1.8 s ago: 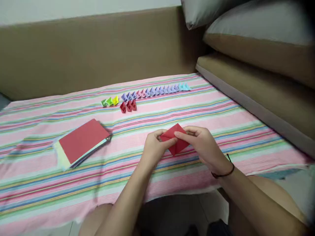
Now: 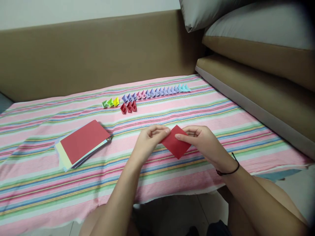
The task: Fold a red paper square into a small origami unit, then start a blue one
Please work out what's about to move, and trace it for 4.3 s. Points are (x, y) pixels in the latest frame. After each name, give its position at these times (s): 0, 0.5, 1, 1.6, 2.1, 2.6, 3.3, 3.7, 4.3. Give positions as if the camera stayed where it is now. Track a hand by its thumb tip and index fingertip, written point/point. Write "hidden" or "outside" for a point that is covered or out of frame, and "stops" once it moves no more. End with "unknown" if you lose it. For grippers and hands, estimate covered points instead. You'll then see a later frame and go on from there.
folded red origami paper: (177, 142) (174, 146) (170, 144) (168, 141) (169, 136) (171, 136) (169, 139) stops
left hand: (169, 130)/(169, 131) (176, 136)/(173, 137) (171, 134)/(170, 136) (167, 129)/(165, 131) (172, 135)/(171, 127) (173, 135)/(168, 117) (171, 129)/(172, 131) (172, 130)/(172, 132) (169, 129)/(170, 132)
right hand: (177, 135)/(176, 136) (176, 146)/(173, 141) (180, 144)/(171, 137) (181, 139)/(173, 135) (181, 136)/(180, 134) (180, 130)/(185, 134) (178, 133)/(183, 136) (178, 133)/(184, 136) (173, 136)/(173, 140)

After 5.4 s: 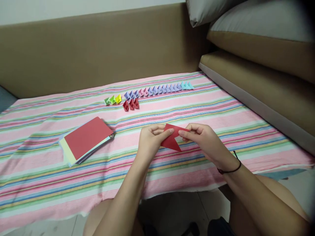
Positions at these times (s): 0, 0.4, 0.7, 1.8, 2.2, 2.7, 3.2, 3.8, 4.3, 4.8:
folded red origami paper: (172, 136) (170, 135) (171, 136) (173, 133) (173, 133) (171, 134) (175, 130) (180, 130) (179, 125) (179, 127)
left hand: (176, 129)/(173, 129) (174, 128)/(171, 128) (175, 128)/(172, 129) (178, 132)/(174, 129) (179, 133)/(175, 129) (176, 133)/(174, 129) (183, 140)/(178, 128) (178, 132)/(171, 124) (179, 132)/(173, 122) (177, 129)/(173, 125)
right hand: (180, 131)/(185, 138) (183, 128)/(181, 134) (183, 127)/(185, 135) (178, 131)/(180, 134) (182, 128)/(183, 131) (187, 128)/(181, 122) (184, 128)/(184, 117) (184, 128)/(183, 131) (183, 127)/(181, 125) (182, 128)/(183, 120)

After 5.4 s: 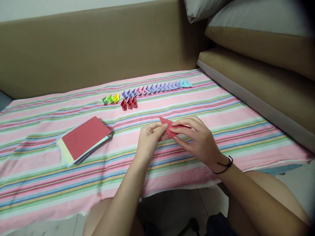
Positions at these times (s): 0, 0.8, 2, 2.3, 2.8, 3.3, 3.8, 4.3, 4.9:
folded red origami paper: (169, 128) (176, 130) (175, 131) (174, 135) (171, 131) stops
left hand: (170, 123)/(173, 124) (176, 130)/(172, 125) (176, 127)/(173, 122) (177, 126)/(173, 125) (168, 124)/(167, 123) (168, 123)/(166, 124) (168, 124)/(166, 124) stops
right hand: (175, 137)/(170, 132) (180, 127)/(175, 122) (180, 125)/(180, 126) (178, 126)/(179, 127) (180, 124)/(173, 130) (176, 128)/(175, 137) (173, 131)/(174, 136) (177, 128)/(179, 135) (183, 120)/(181, 135)

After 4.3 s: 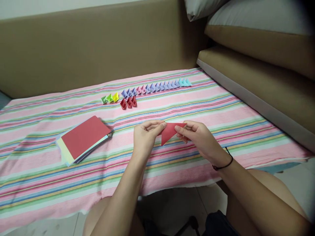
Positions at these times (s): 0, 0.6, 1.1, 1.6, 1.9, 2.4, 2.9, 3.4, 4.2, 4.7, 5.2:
folded red origami paper: (170, 131) (169, 132) (170, 127) (177, 125) (176, 127) (174, 142) (174, 141) (172, 129) (168, 135) (172, 131) (163, 131)
left hand: (168, 123)/(165, 124) (169, 124)/(165, 124) (165, 121)/(161, 122) (176, 131)/(171, 127) (177, 131)/(172, 127) (171, 140)/(176, 142) (160, 134)/(162, 136) (176, 129)/(174, 127) (171, 129)/(169, 124) (158, 129)/(167, 130) (166, 125)/(164, 125)
right hand: (176, 127)/(178, 134) (182, 120)/(180, 135) (174, 128)/(172, 132) (181, 123)/(177, 124) (179, 126)/(177, 128) (177, 139)/(174, 144) (177, 136)/(176, 140) (175, 127)/(173, 129) (172, 131)/(171, 136) (174, 127)/(172, 133) (165, 125)/(165, 131)

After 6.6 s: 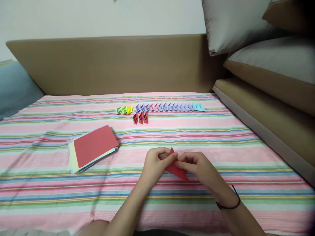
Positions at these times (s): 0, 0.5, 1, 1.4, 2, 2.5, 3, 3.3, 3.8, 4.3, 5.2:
folded red origami paper: (175, 167) (174, 175) (179, 153) (178, 155) (175, 154) (176, 155) (176, 154) (177, 154) (183, 155) (177, 154) (177, 156)
left hand: (177, 153)/(176, 158) (173, 153)/(172, 160) (177, 152)/(176, 155) (172, 150)/(174, 157) (171, 149)/(170, 146) (172, 151)/(172, 149) (172, 152)/(173, 149) (173, 149)/(172, 147) (185, 161)/(182, 147) (173, 151)/(178, 145) (177, 153)/(176, 150)
right hand: (175, 163)/(178, 169) (174, 170)/(180, 176) (181, 150)/(180, 155) (179, 153)/(177, 155) (178, 155)/(176, 155) (180, 157)/(174, 150) (181, 154)/(173, 150) (179, 154)/(174, 149) (183, 152)/(182, 155) (183, 153)/(180, 148) (182, 153)/(181, 152)

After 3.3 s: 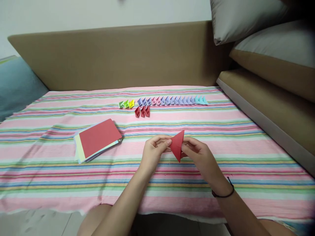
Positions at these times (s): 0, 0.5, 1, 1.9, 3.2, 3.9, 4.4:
folded red origami paper: (177, 145) (183, 146) (178, 145) (178, 147) (179, 145) (177, 141) (177, 140)
left hand: (174, 140)/(172, 139) (185, 152)/(182, 138) (174, 143)/(179, 137) (178, 144)/(177, 141) (176, 143)/(177, 146) (177, 142)/(172, 146) (175, 140)/(172, 145)
right hand: (180, 145)/(175, 141) (184, 144)/(183, 146) (183, 144)/(180, 139) (182, 145)/(182, 144) (183, 146)/(180, 136) (184, 144)/(183, 134) (185, 143)/(183, 133)

